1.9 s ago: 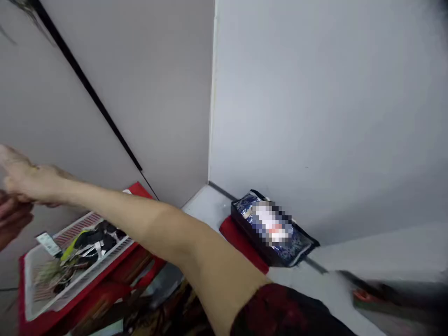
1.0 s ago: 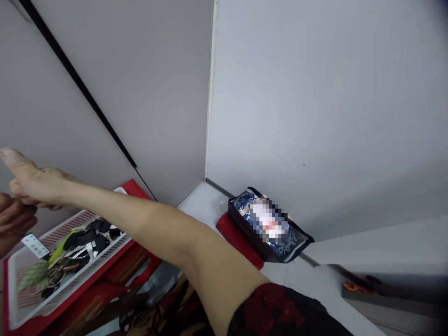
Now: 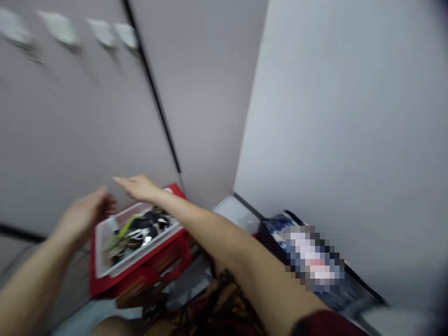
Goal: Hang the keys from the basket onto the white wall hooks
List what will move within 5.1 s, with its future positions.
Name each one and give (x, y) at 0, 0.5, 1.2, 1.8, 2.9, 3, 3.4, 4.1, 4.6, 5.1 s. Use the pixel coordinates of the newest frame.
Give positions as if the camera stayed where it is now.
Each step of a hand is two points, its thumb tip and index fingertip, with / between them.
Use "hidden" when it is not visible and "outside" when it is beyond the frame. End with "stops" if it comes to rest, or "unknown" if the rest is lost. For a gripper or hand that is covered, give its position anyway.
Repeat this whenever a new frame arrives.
keychain with neon green fob and black strap: (120, 235) (110, 231) (90, 224) (66, 171) outside outside outside outside outside outside
left hand: (105, 190)/(115, 204) (107, 230)/(103, 218) (70, 202)/(72, 199) (62, 212)/(75, 207) outside outside outside outside outside (85, 250)/(96, 231)
right hand: (111, 181)/(123, 198) (113, 227)/(117, 228) (93, 205)/(94, 207) (80, 153)/(78, 141) outside outside outside outside (86, 219)/(90, 220) (111, 263)/(103, 262)

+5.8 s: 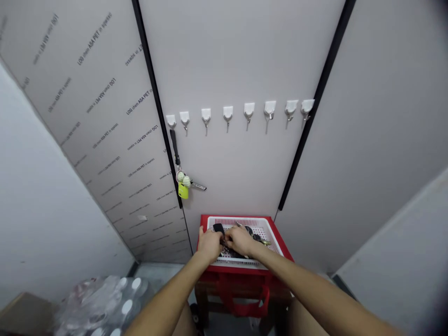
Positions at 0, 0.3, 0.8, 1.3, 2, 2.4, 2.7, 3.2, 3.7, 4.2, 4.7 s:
black car key fob with brown-black strap: (220, 231) (224, 233) (219, 202) (194, 164) (189, 161) (191, 165) stops
bunch of round black-headed keys: hidden hidden hidden hidden hidden hidden (238, 238) (235, 238) (222, 195) (207, 136) (206, 140)
left hand: (221, 247)/(225, 244) (222, 237)/(223, 237) (215, 207)/(215, 202) (199, 152)/(196, 155) (190, 155)/(187, 150) (222, 224)/(222, 215) (231, 246)/(238, 239) (234, 232)/(234, 234) (223, 185)/(220, 185) (200, 135)/(205, 128) (212, 188)/(214, 182)
right hand: (228, 243)/(227, 245) (229, 232)/(227, 235) (224, 203)/(225, 202) (186, 140)/(190, 136) (191, 141)/(192, 141) (243, 233)/(239, 233) (253, 237)/(246, 232) (242, 236)/(236, 234) (225, 187)/(225, 191) (208, 124)/(207, 127) (232, 186)/(228, 185)

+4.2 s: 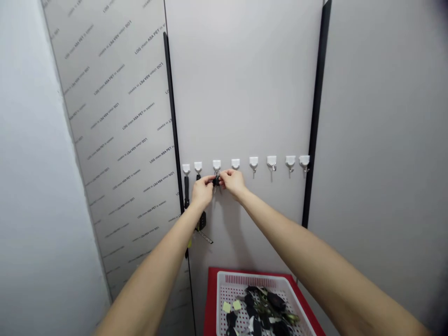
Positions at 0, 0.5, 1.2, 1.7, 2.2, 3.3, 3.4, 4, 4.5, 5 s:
small ring of black-headed keys: hidden hidden (263, 293) (250, 249) (241, 185) (236, 187) stops
bunch of brass keys on large rings: hidden hidden hidden (271, 304) (271, 304) (262, 305) (261, 304) (255, 289) (254, 274) (260, 213)
left hand: (212, 185)/(217, 178) (223, 238)/(224, 231) (268, 307)/(267, 286) (254, 257)/(251, 247) (239, 186)/(235, 183) (251, 315)/(256, 300) (253, 312)/(258, 301) (251, 280)/(252, 285) (237, 242)/(237, 245) (259, 224)/(259, 212)
right hand: (219, 175)/(219, 178) (244, 237)/(240, 235) (277, 297)/(271, 295) (255, 247)/(255, 250) (243, 176)/(241, 178) (274, 314)/(271, 312) (272, 314)/(267, 309) (262, 297)/(250, 287) (262, 280)/(263, 285) (262, 197)/(262, 201)

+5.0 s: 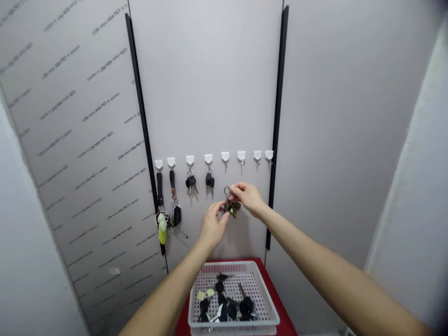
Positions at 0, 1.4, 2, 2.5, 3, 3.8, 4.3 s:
bunch of brass keys on large rings: (231, 204) (226, 185) stops
bunch of slim dark-headed keys: hidden (232, 309) (226, 280) (242, 183) (243, 176) stops
black keys with metal clip: (246, 305) (246, 305) (246, 305) (246, 305) (246, 305) (244, 306) (229, 263)
left hand: (226, 215)/(227, 204) (223, 302)/(226, 305) (227, 269)/(227, 272) (239, 196)/(239, 190) (240, 199)/(240, 188) (237, 313)/(239, 312) (228, 263)/(224, 263)
right hand: (229, 189)/(229, 193) (248, 298)/(245, 301) (230, 271)/(228, 274) (247, 176)/(246, 180) (249, 171)/(246, 170) (253, 306)/(249, 304) (238, 284)/(234, 271)

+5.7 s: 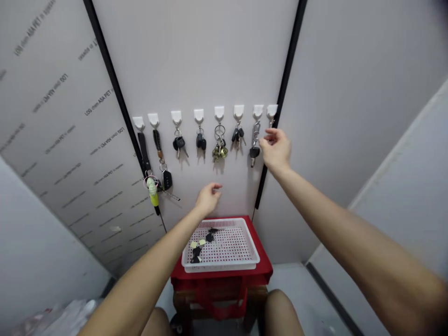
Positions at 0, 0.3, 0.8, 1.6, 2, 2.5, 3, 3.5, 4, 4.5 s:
keychain with neon green fob and black strap: (151, 186) (151, 186) (151, 186) (151, 186) (151, 186) (151, 186) (151, 186) (152, 159) (142, 174) (211, 249)
black car key fob with brown-black strap: (165, 169) (165, 169) (165, 169) (165, 169) (165, 169) (165, 169) (165, 169) (162, 169) (153, 158) (237, 242)
black-headed keys on a ring: (211, 235) (211, 235) (209, 235) (273, 147) (270, 137) (269, 141) stops
left hand: (219, 194)/(222, 188) (199, 227)/(203, 224) (205, 233)/(208, 225) (268, 163)/(270, 163) (264, 164)/(267, 161) (215, 197)/(205, 176) (192, 165)/(166, 133) (157, 165)/(145, 154) (152, 139)/(156, 132) (213, 192)/(207, 178)
right hand: (256, 150)/(257, 142) (216, 224)/(211, 223) (213, 227)/(213, 231) (279, 130)/(274, 136) (278, 118)/(273, 129) (228, 204)/(223, 180) (196, 166)/(214, 126) (175, 138)/(179, 134) (172, 148)/(170, 154) (227, 183)/(225, 176)

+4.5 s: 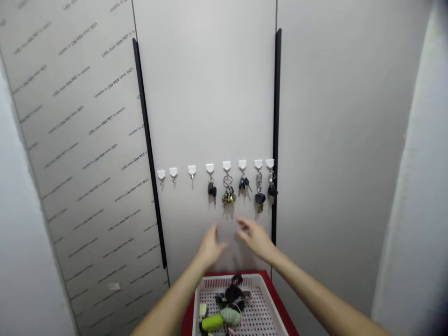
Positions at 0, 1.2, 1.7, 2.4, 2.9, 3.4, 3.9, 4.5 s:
small ring of black-headed keys: (212, 190) (209, 163) (203, 168) (222, 281) hidden hidden hidden hidden
bunch of brass keys on large rings: (228, 195) (224, 275) (243, 296) hidden hidden hidden hidden hidden
bunch of slim dark-headed keys: (244, 184) (244, 184) (244, 184) (245, 172) (244, 170) hidden hidden hidden
black keys with metal clip: (260, 195) (260, 195) (260, 195) (260, 195) (260, 195) (260, 195) (265, 174) (258, 240)
black-headed keys on a ring: (272, 189) (272, 189) (272, 189) (272, 189) (272, 189) (272, 189) (283, 168) (265, 239)
left hand: (225, 242)/(218, 226) (206, 160)/(207, 167) (202, 173)/(199, 180) (220, 281)/(217, 295) (231, 236)/(231, 238) (236, 246)/(233, 240) (272, 175)/(271, 179) (264, 250)/(264, 256)
right hand: (239, 232)/(235, 224) (229, 255)/(221, 255) (252, 300)/(241, 302) (251, 171)/(247, 177) (247, 161)/(251, 163) (254, 221)/(253, 213) (283, 169)/(280, 172) (263, 234)/(258, 235)

